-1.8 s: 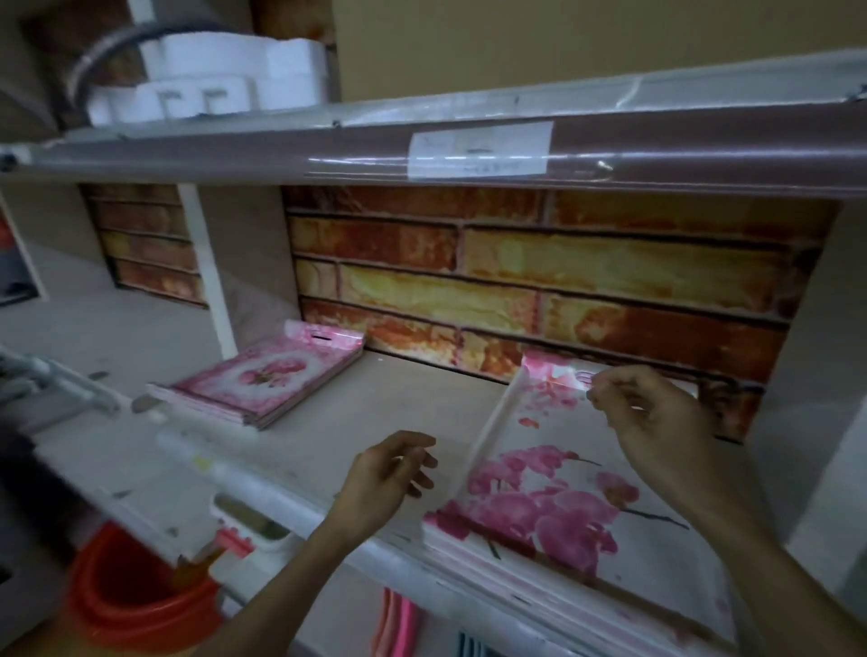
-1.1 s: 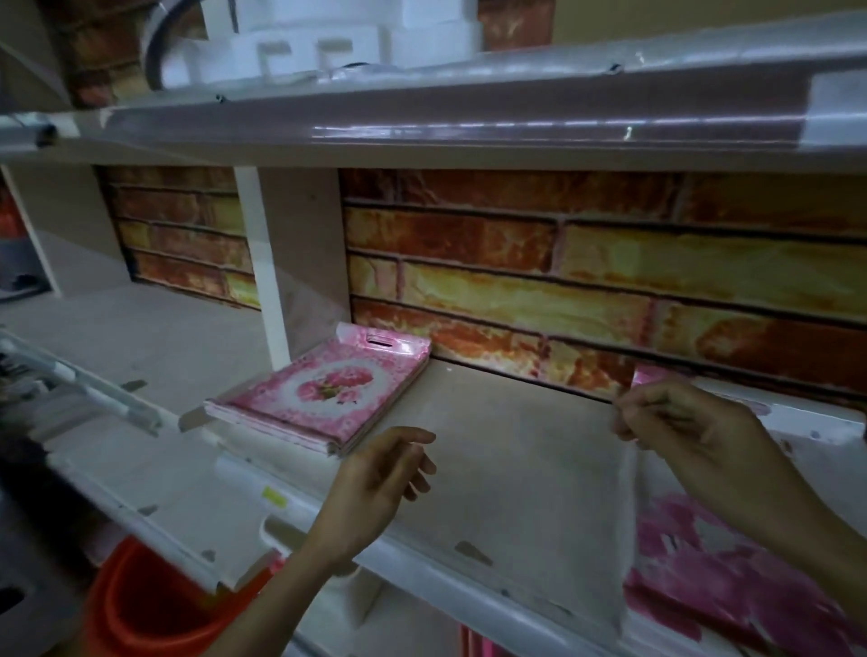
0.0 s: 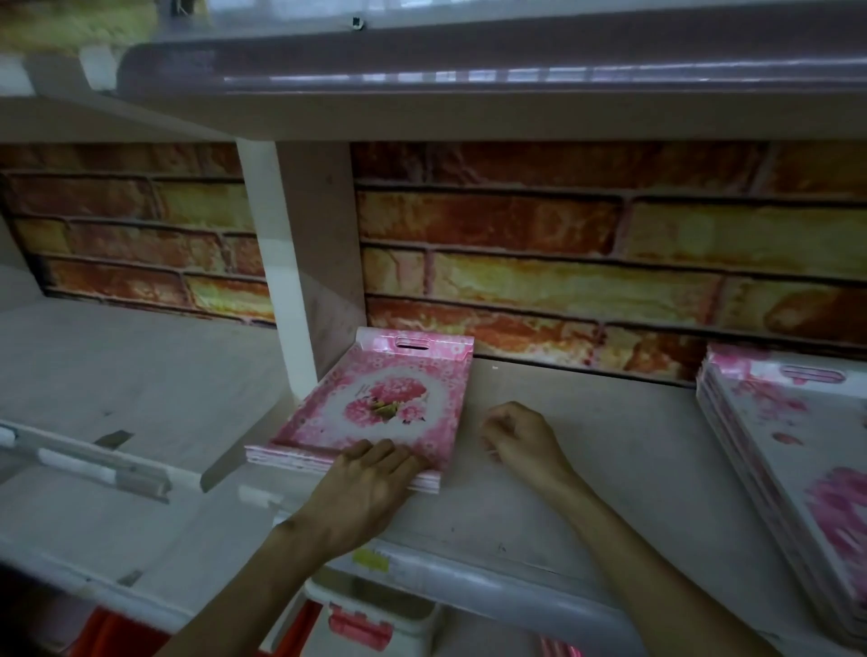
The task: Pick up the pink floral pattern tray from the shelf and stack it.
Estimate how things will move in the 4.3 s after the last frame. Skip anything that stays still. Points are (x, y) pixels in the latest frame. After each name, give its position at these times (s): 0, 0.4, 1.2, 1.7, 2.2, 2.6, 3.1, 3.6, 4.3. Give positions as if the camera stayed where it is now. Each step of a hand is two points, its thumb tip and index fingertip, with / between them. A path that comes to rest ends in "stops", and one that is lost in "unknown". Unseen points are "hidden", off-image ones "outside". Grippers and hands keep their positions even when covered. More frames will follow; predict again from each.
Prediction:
stack of small pink floral trays: (382, 405) (384, 388) (463, 386) (630, 399) outside outside outside outside outside
left hand: (395, 499)/(418, 472) (417, 449)/(428, 424) (413, 357)/(415, 351) (558, 367)/(552, 395) (781, 388)/(766, 415) (836, 412)/(807, 443) (813, 435)/(789, 457) (824, 443)/(816, 472) (842, 454)/(844, 437)
right hand: (482, 426)/(479, 430) (444, 374)/(425, 396) (525, 381)/(516, 369) (765, 386)/(760, 364) outside outside outside outside outside

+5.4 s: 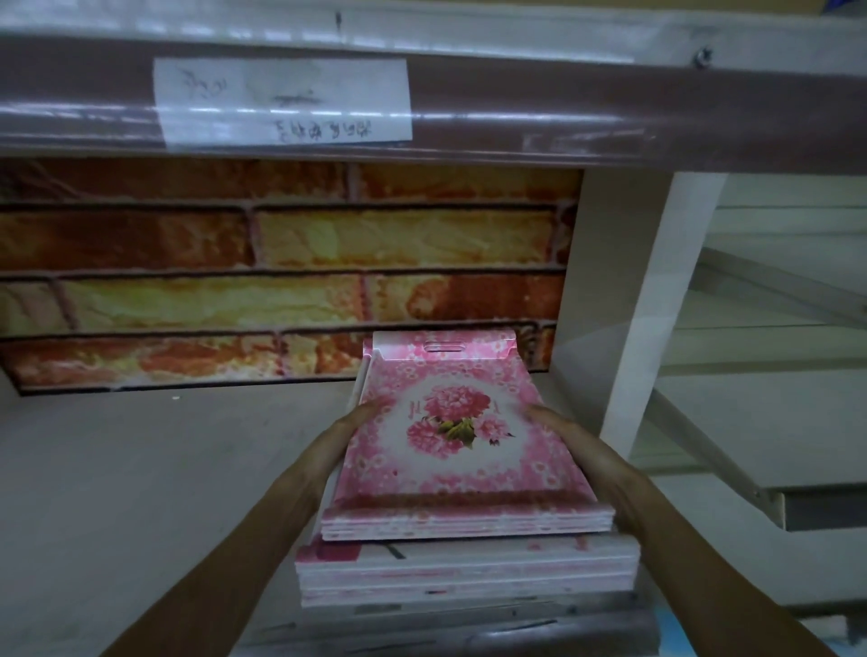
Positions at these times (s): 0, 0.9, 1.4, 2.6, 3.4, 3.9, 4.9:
stack of small pink floral trays: (457, 429) (337, 497) outside hidden outside outside outside
stack of large white orchid-print trays: (467, 564) outside outside outside outside outside outside
left hand: (388, 407)/(402, 422) (201, 517)/(221, 532) outside unknown
right hand: (525, 408)/(512, 426) (429, 444)/(418, 457) (16, 589)/(51, 590) outside outside outside outside

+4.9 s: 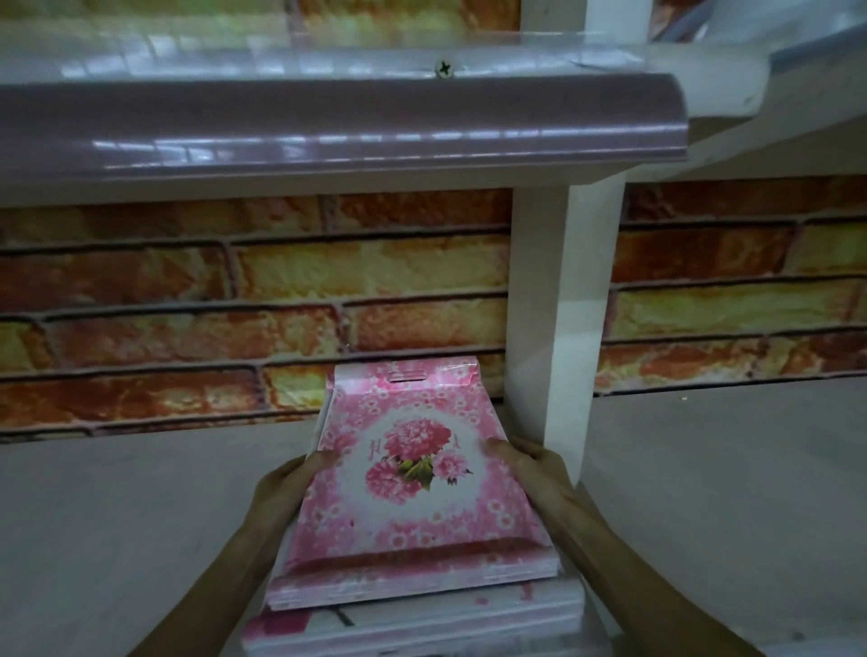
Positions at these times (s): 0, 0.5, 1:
left hand: (337, 457)/(335, 456) (333, 463)/(337, 469) (294, 556)/(317, 538)
right hand: (484, 446)/(491, 445) (484, 444)/(490, 450) (523, 510)/(515, 498)

